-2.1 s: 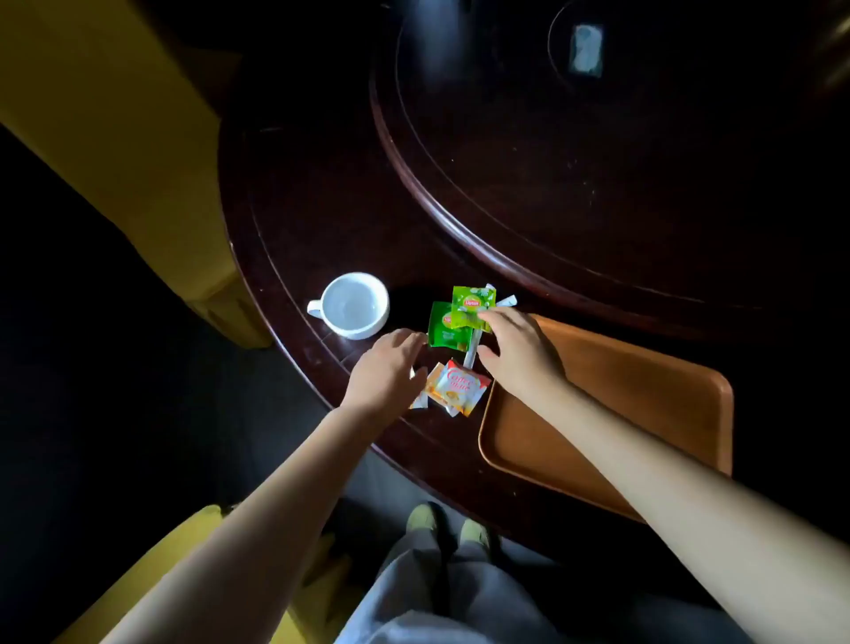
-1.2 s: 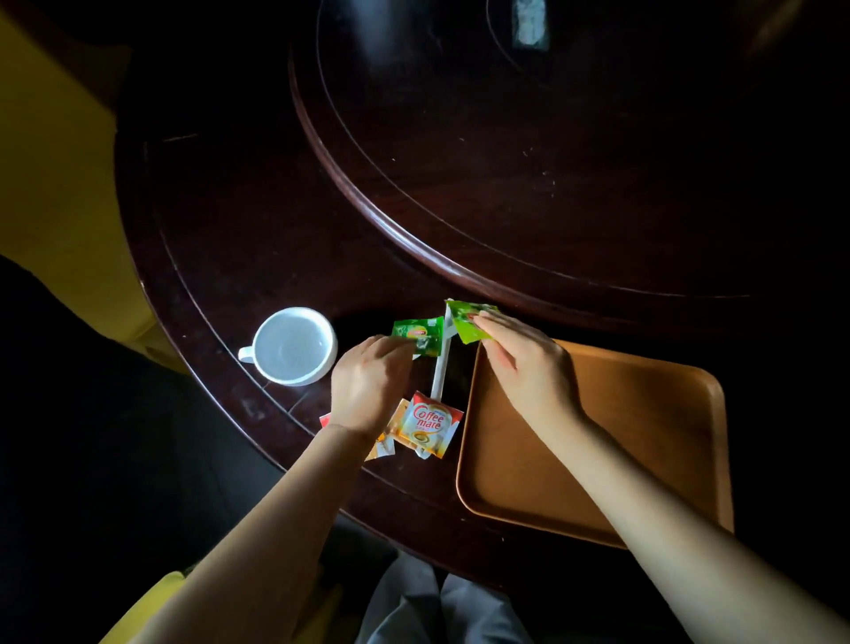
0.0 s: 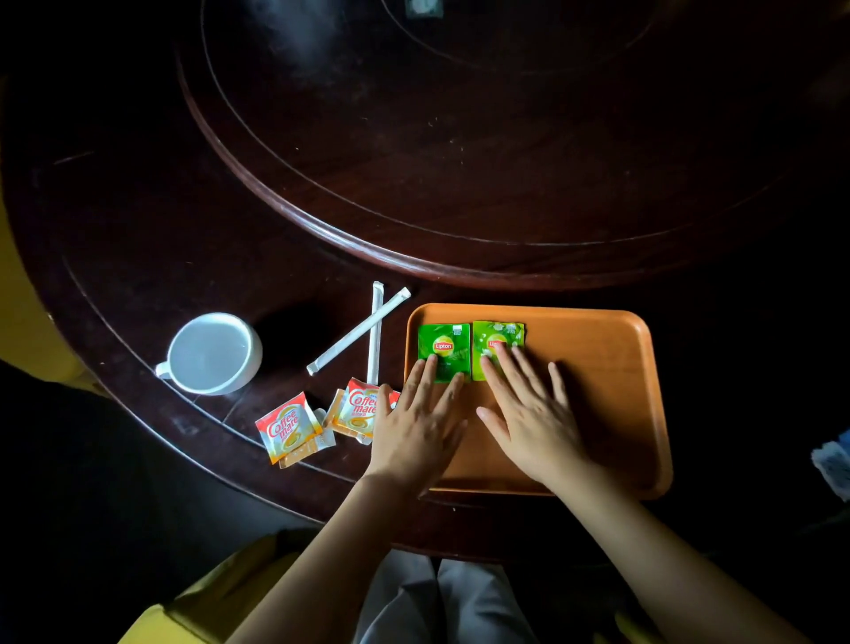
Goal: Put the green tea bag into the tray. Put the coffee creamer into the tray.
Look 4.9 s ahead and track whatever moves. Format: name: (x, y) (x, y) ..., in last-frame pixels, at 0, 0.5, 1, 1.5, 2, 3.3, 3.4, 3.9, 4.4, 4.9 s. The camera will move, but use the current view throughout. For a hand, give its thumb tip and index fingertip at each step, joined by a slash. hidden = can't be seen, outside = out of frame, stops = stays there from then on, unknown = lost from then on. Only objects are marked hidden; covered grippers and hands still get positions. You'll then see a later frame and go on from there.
Coffee-mate creamer packet: (288, 428) (288, 428) (288, 428) (298, 425) (308, 399) (438, 395) stops
Coffee-mate creamer packet: (364, 406) (364, 406) (364, 406) (356, 406) (373, 376) (503, 395) stops
left hand: (464, 419)/(454, 379) (468, 398)/(458, 351) (376, 416)/(369, 375) (297, 469)/(290, 431) (288, 427)/(295, 401) (455, 457)/(452, 420) (455, 457)/(451, 421) (452, 457)/(452, 422) (321, 465)/(305, 422) (306, 466)/(298, 434)
right hand: (481, 408)/(488, 362) (482, 389)/(487, 347) (454, 381)/(454, 357) (374, 451)/(368, 418) (397, 389)/(385, 372) (495, 442)/(492, 402) (495, 442)/(492, 402) (493, 449)/(490, 410) (384, 444)/(375, 402) (368, 449)/(359, 427)

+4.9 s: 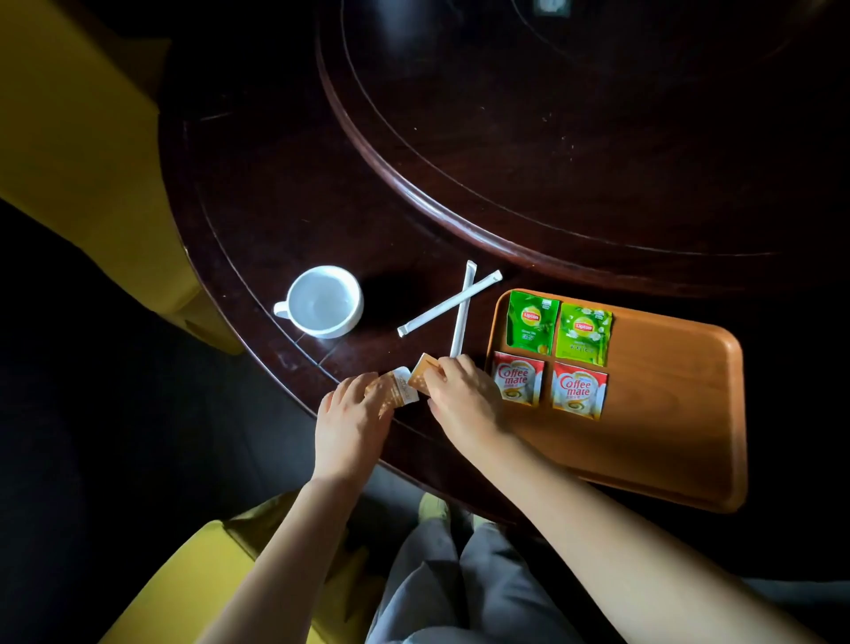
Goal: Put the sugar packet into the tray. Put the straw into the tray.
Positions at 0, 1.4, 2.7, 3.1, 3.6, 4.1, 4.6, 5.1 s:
brown and white sugar packet: (396, 388) (523, 436) stops
brown and white sugar packet: (426, 373) (572, 448) hidden (576, 445) stops
paper-wrapped straw: (450, 303) (450, 303) (450, 303) (453, 301) (453, 300) (441, 310) (488, 347) (634, 390)
paper-wrapped straw: (462, 312) (462, 312) (462, 312) (463, 312) (463, 307) (449, 306) (538, 367) (670, 410)
left hand: (387, 416)/(383, 387) (515, 457)/(518, 446) (483, 450)/(489, 418) (426, 331)/(422, 309) (422, 321)/(420, 318) (413, 340)/(418, 339) (488, 377)/(488, 382) (627, 416)/(626, 421)
right hand: (443, 412)/(438, 391) (583, 464)/(570, 456) (564, 445)/(558, 409) (455, 373)/(465, 362) (448, 370)/(454, 357) (457, 328)/(460, 328) (537, 385)/(535, 394) (668, 433)/(667, 439)

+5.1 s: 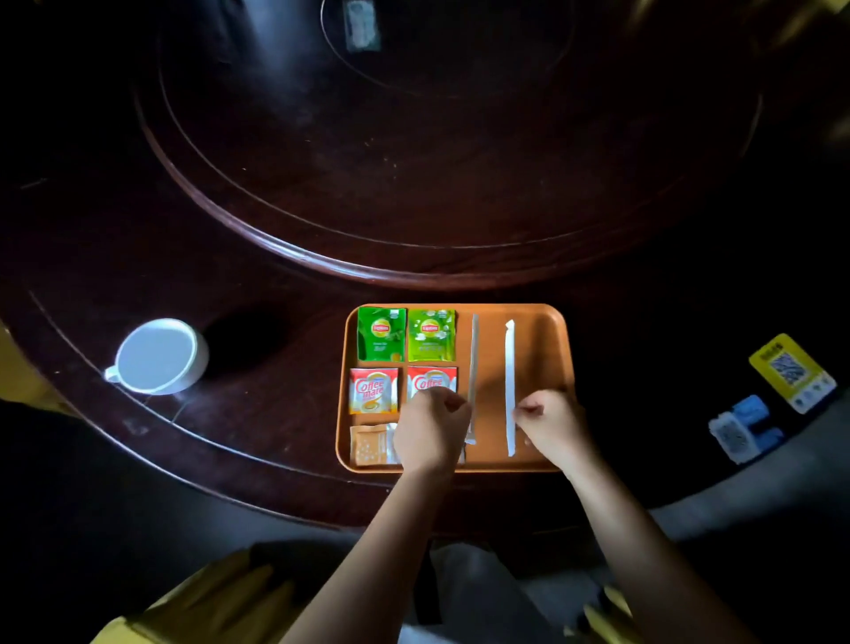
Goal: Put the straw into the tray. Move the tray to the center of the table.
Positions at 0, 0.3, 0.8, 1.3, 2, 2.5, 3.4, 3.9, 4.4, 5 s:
paper-wrapped straw: (473, 377) (496, 382) (491, 385) (482, 386) (467, 198) stops
paper-wrapped straw: (510, 388) (524, 388) (523, 390) (520, 386) (501, 200) stops
orange-brown tray: (458, 388) (458, 388) (458, 388) (458, 388) (458, 388) (461, 389) (416, 381) (446, 258) (451, 199) (440, 195)
left hand: (465, 403)/(468, 408) (487, 401)/(482, 406) (501, 423)/(513, 367) (497, 425)/(503, 369) (395, 385)/(383, 360) (341, 408)/(346, 391) (260, 400)/(279, 371) (306, 271)/(322, 252) (332, 213)/(347, 198) (330, 205)/(341, 195)
right hand: (513, 409)/(512, 415) (527, 402)/(533, 407) (533, 444)/(530, 386) (533, 441)/(530, 383) (565, 396)/(577, 367) (570, 399)/(575, 392) (556, 400)/(553, 382) (572, 274)/(568, 262) (559, 210)/(556, 204) (546, 206)/(542, 201)

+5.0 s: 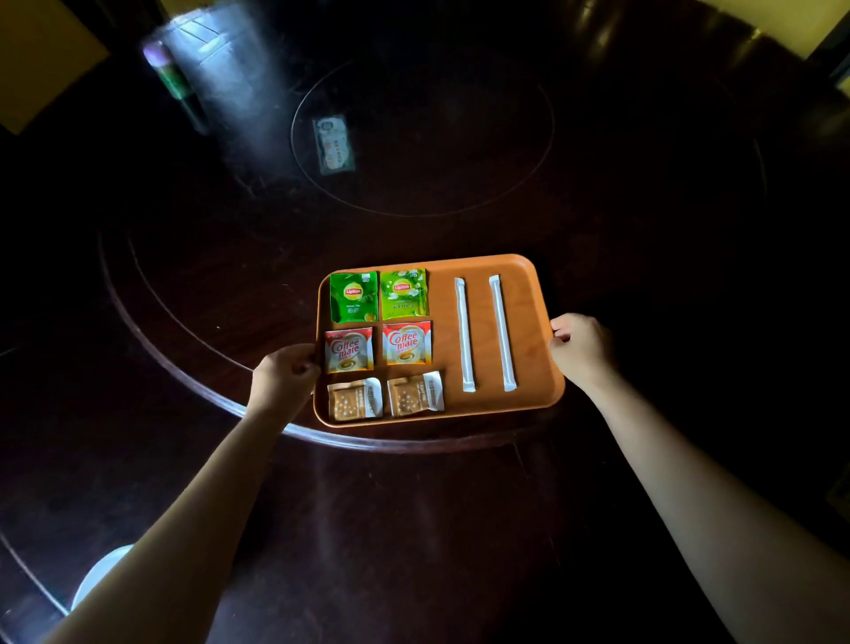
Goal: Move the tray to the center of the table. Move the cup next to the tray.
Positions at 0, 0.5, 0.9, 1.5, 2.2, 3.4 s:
white cup: (104, 575) (104, 575) (104, 575) (104, 575) (136, 581) (264, 336)
left hand: (314, 369)/(325, 351) (316, 371)/(314, 357) (260, 483)/(268, 475) (104, 627)/(59, 600) (84, 629)/(100, 628) (214, 337)/(220, 343)
right hand: (555, 335)/(549, 327) (553, 339)/(555, 322) (512, 454)/(504, 427) (399, 549)/(390, 495) (398, 548)/(388, 494) (399, 551)/(382, 492)

